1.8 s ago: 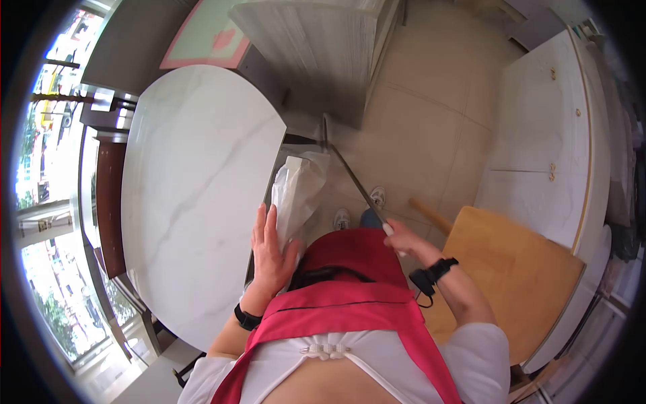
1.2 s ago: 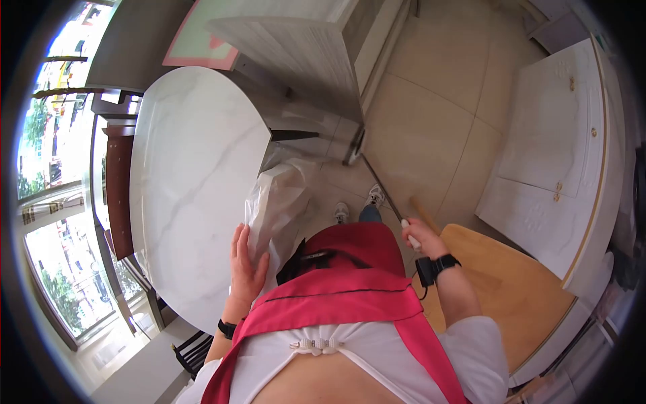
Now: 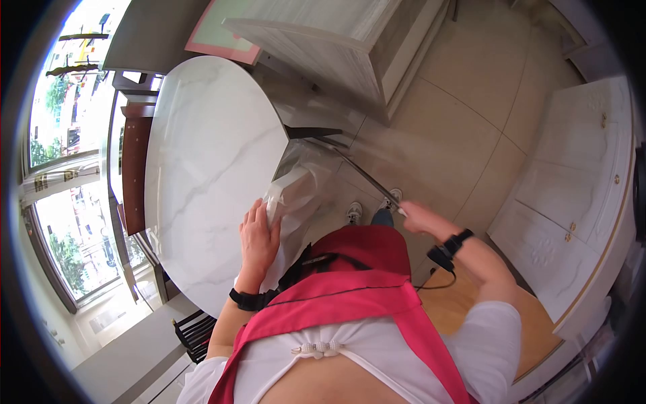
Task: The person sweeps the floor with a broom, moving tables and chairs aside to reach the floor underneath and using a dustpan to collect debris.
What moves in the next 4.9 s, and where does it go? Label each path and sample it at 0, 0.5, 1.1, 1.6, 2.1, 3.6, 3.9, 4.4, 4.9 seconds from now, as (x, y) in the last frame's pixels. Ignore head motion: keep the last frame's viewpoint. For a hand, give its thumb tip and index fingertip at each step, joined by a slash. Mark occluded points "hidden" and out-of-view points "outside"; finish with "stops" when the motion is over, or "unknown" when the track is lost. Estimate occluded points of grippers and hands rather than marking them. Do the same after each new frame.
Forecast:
broom with metal handle and white grip: (360, 172) (364, 165) (342, 135) (363, 142) (438, 214) (481, 60) (520, 72) (515, 51) (547, 63)
left hand: (276, 220)/(265, 202) (277, 223)/(268, 205) (277, 224)/(269, 206) (278, 223)/(270, 205) (283, 234)/(253, 196) (406, 22)/outside (404, 8)/outside outside outside
right hand: (410, 220)/(403, 212) (411, 214)/(408, 207) (391, 189)/(385, 183) (406, 197)/(403, 184) (444, 281)/(447, 275) (513, 101)/(513, 97) (546, 121)/(546, 121) (540, 90)/(538, 89) (562, 108)/(561, 108)

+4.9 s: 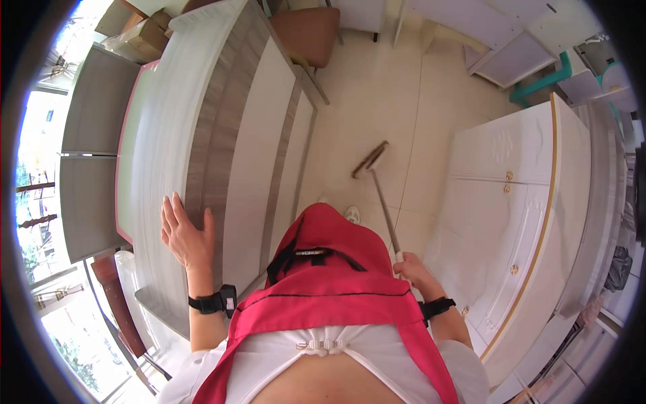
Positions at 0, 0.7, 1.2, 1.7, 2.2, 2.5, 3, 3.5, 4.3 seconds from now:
broom with metal handle and white grip: (385, 207) (400, 122) (386, 68) (339, 53) (360, 58) (408, 85) (429, 95) (427, 18) (414, 12)
left hand: (203, 212)/(173, 193) (180, 162)/(154, 153) (240, 14)/(214, 4) (244, 9)/(217, 15) (237, 18)/(217, 14) (237, 17)/(217, 11) (241, 11)/(219, 4) (239, 16)/(219, 11) outside
right hand: (394, 269)/(394, 266) (431, 177)/(432, 176) (436, 117)/(430, 107) (367, 67)/(359, 60) (427, 70)/(419, 69) (467, 117)/(462, 113) (456, 151)/(459, 149) (443, 49)/(441, 45) (447, 27)/(445, 28)

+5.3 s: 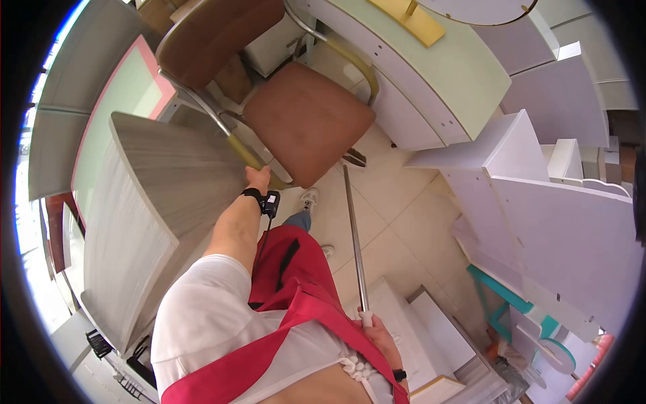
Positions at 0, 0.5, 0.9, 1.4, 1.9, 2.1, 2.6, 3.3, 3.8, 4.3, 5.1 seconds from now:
broom with metal handle and white grip: (354, 227) (377, 283) (386, 310) (382, 318) (396, 323) (390, 325) (383, 335) (397, 356) (424, 365) (452, 325) (268, 211)
brown padded chair with metal frame: (285, 101) (312, 125) (337, 170) (346, 176) (350, 173) (350, 172) (352, 178) (404, 235) (407, 230) stops
left hand: (268, 168)/(255, 167) (298, 193)/(286, 190) (342, 256)/(338, 252) (296, 83)/(264, 59) (301, 98)/(268, 77) (300, 97)/(270, 79) (293, 105)/(271, 91) (416, 215)/(401, 197) (357, 238)/(351, 210) (279, 302)/(274, 286) (149, 295)/(119, 271)
right hand: (361, 332)/(358, 309) (377, 372)/(377, 357) (367, 370)/(369, 360) (353, 367)/(356, 356) (358, 390)/(360, 372) (355, 387)/(357, 371) (339, 389)/(344, 375) (354, 383)/(361, 376) (350, 384)/(352, 384) (338, 391)/(342, 390) (280, 290)/(282, 280)

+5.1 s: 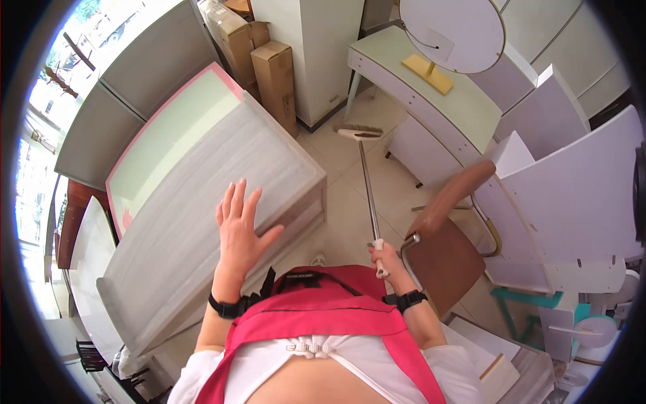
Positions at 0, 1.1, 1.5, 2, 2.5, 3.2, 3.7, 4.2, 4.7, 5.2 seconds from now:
broom with metal handle and white grip: (368, 187) (341, 126) (344, 118) (339, 109) (354, 90) (354, 88) (345, 102) (336, 106) (342, 106) (343, 113)
right hand: (372, 257)/(374, 249) (358, 172)/(358, 162) (363, 144)/(363, 143) (356, 133)/(354, 129) (378, 109)/(374, 104) (389, 110)/(384, 104) (378, 121)/(373, 115) (367, 128)/(362, 123) (373, 128)/(368, 125) (370, 137)/(364, 132)

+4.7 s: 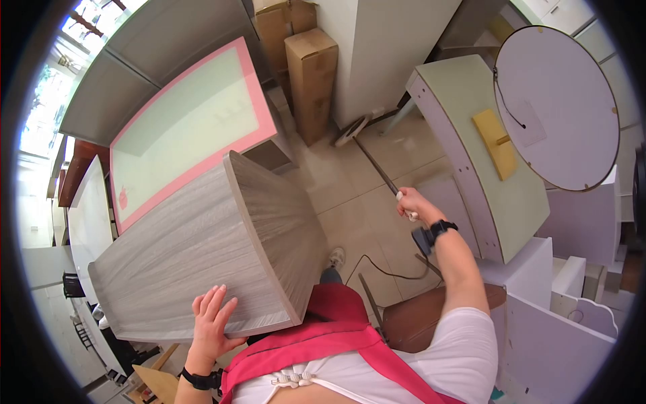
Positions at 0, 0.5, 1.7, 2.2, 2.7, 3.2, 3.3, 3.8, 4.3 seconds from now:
broom with metal handle and white grip: (374, 164) (374, 167) (355, 146) (356, 195) (327, 186) (362, 218) (363, 218) (352, 152) (356, 181)
right hand: (400, 210)/(397, 200) (394, 211)/(390, 199) (337, 168)/(343, 165) (359, 248)/(360, 235) (344, 239)/(342, 220) (380, 273)/(379, 255) (387, 274)/(384, 255) (384, 196)/(378, 183) (384, 229)/(380, 215)

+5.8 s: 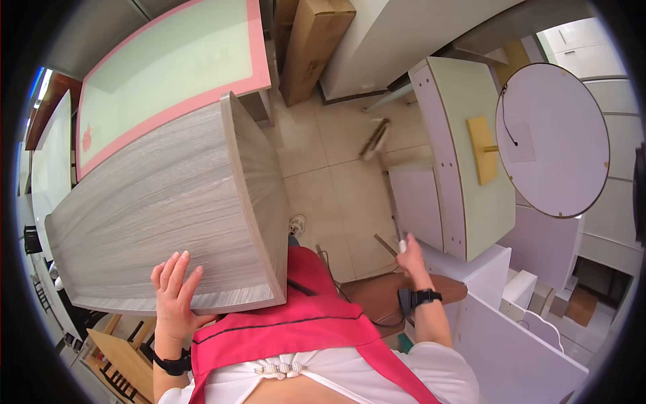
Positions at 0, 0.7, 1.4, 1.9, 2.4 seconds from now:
broom with metal handle and white grip: (391, 192) (391, 135) (349, 199) (400, 159) (336, 207)
right hand: (398, 254)/(409, 232) (380, 163)/(385, 159) (346, 255)/(354, 237) (378, 182)/(382, 178) (328, 262)/(337, 246)

